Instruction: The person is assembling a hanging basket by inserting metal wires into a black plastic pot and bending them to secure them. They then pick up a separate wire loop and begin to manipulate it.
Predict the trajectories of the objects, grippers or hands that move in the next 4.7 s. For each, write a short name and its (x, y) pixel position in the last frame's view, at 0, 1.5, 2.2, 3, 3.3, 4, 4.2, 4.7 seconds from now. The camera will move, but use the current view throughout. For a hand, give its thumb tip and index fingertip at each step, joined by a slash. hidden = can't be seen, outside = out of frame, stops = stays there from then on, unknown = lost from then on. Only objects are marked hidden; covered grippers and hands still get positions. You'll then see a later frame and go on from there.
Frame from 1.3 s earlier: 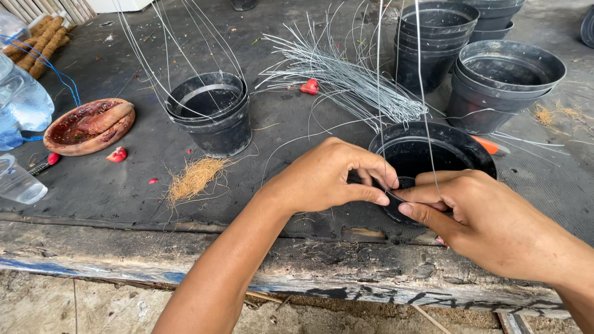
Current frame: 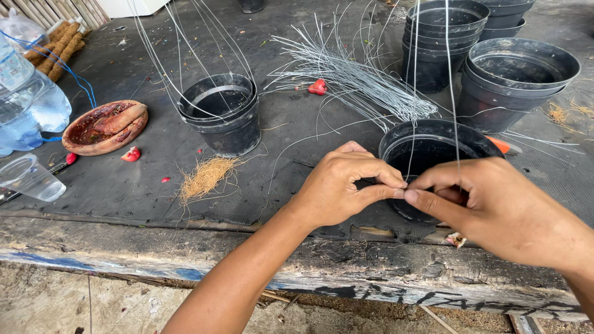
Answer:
black plastic pot: (438, 165) (423, 157) (429, 158) (433, 153) (433, 154) (455, 152) (462, 151) (472, 152)
thin metal wire: (452, 93) (464, 91) (486, 88) (448, 96) (451, 95) (432, 103) (425, 96) (409, 72)
thin metal wire: (415, 88) (410, 83) (428, 78) (385, 85) (381, 83) (377, 88) (371, 76) (363, 59)
left hand: (400, 195)/(398, 189) (400, 186)/(397, 182) (406, 180)/(400, 165) (399, 171)/(390, 157) (391, 171)/(386, 160) (395, 167)/(386, 163) (395, 163)/(387, 146) (382, 162)/(387, 142)
right hand: (406, 201)/(411, 206) (403, 171)/(415, 182) (414, 170)/(415, 171) (396, 172)/(391, 165) (404, 163)/(392, 164) (397, 165)/(385, 156) (396, 162)/(384, 154) (397, 160)/(384, 149)

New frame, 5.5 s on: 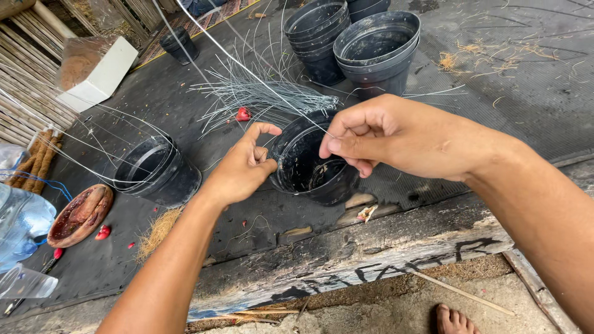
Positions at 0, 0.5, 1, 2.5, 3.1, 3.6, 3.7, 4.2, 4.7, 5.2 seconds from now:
thin metal wire: (252, 74) (306, 109) (278, 122) hidden hidden hidden hidden (237, 162) (219, 165) (215, 133)
thin metal wire: (195, 65) (255, 90) (255, 90) hidden hidden hidden hidden hidden hidden hidden
left hand: (276, 166)/(280, 135) (286, 144)/(281, 120) (288, 203)/(287, 183) unknown
right hand: (332, 150)/(326, 164) (345, 192)/(351, 202) (325, 205)/(325, 213) unknown

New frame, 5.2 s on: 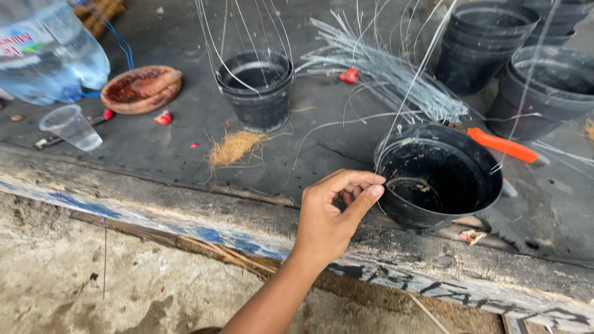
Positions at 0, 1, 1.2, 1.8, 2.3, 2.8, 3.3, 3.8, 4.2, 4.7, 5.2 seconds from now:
black plastic pot: (436, 178) (428, 160) (428, 160) (423, 157) (422, 154) (423, 154) (422, 152) (421, 152) (421, 150) stops
thin metal wire: (413, 83) (419, 79) (410, 83) (387, 63) (401, 64) (406, 68) (406, 63) (420, 63) (416, 56) (437, 64) (414, 62)
thin metal wire: hidden hidden hidden (433, 39) (444, 41) (444, 42) (444, 40) (445, 41) (446, 42) (450, 41) (455, 40)
left hand: (381, 189)/(381, 180) (375, 173)/(390, 171) (366, 192)/(379, 178) (366, 168)/(362, 161) (367, 162)/(359, 155) (371, 162)/(363, 154) (369, 160)/(360, 152) (371, 162)/(364, 153) (364, 161)/(363, 149) (368, 162)/(364, 152) (371, 164)/(368, 160)
right hand: (420, 255)/(416, 221) (417, 195)/(427, 181) (411, 197)/(416, 175) (402, 195)/(407, 180) (405, 187)/(413, 172) (404, 185)/(413, 170) (399, 182)/(412, 170) (396, 184)/(405, 171) (392, 180)/(403, 173) (383, 178)/(394, 173) (383, 176)/(393, 172)

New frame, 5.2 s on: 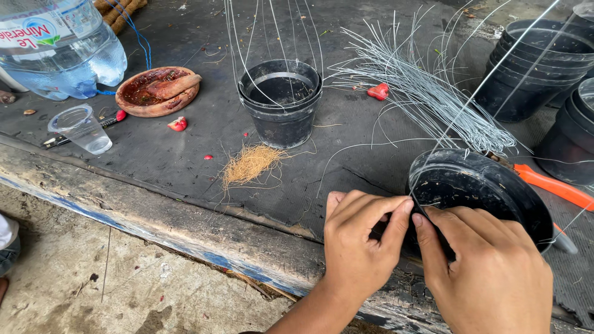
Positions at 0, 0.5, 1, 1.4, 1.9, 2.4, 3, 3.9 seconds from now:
thin metal wire: (475, 95) (477, 92) (452, 88) (473, 87) (494, 91) (502, 98) (520, 102) (520, 101)
thin metal wire: (529, 72) (524, 73) (524, 68) (537, 69) (545, 74) (531, 77) stops
left hand: (409, 207)/(407, 201) (409, 204)/(409, 186) (410, 203)/(408, 190) (417, 205)/(417, 192) (408, 205)/(411, 183) (414, 206)/(418, 185) (416, 206)/(421, 190) (407, 211)/(404, 200)
right hand: (422, 220)/(432, 216) (418, 223)/(428, 221) (419, 224)/(427, 218) (428, 227)/(431, 203) (430, 229)/(430, 205) (426, 229)/(429, 209) (424, 228)/(423, 204) (416, 239)/(419, 211)

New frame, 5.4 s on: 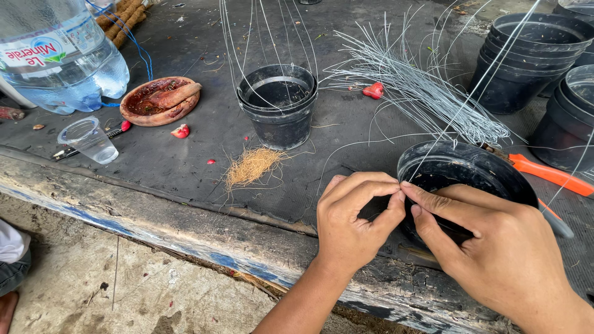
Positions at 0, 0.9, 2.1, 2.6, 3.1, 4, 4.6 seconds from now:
black plastic pot: (464, 187) (465, 190) (465, 192) (467, 192) (461, 192) (462, 190) (449, 189)
thin metal wire: (471, 93) (474, 87) (480, 93) (470, 94) (457, 96) (470, 89) (416, 87)
left hand: (400, 195)/(397, 188) (398, 204)/(399, 196) (410, 192)/(405, 187) (414, 186)/(405, 183) (405, 186)/(401, 186) (396, 199)/(397, 192) (381, 212)/(387, 209)
right hand: (413, 215)/(409, 187) (414, 217)/(406, 191) (434, 211)/(421, 179) (423, 222)/(420, 189) (408, 223)/(409, 203) (392, 226)/(413, 227) (389, 243)/(405, 235)

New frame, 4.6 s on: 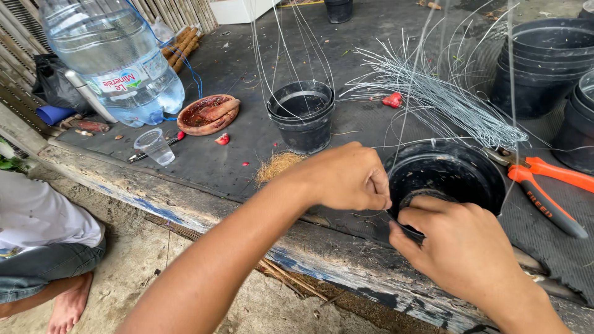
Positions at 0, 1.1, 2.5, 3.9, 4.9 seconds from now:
black plastic pot: (445, 186) (439, 188) (440, 180) (447, 176) (295, 54)
thin metal wire: (408, 97) (377, 102) (428, 84) (494, 47) (260, 54)
left hand: (380, 204)/(387, 202) (378, 232)/(369, 226) (401, 206)/(392, 207) (376, 215)/(376, 211) (403, 239)/(403, 247)
right hand: (389, 233)/(407, 227) (406, 261)/(406, 248) (410, 230)/(424, 230) (450, 216)/(458, 196) (285, 91)/(303, 82)

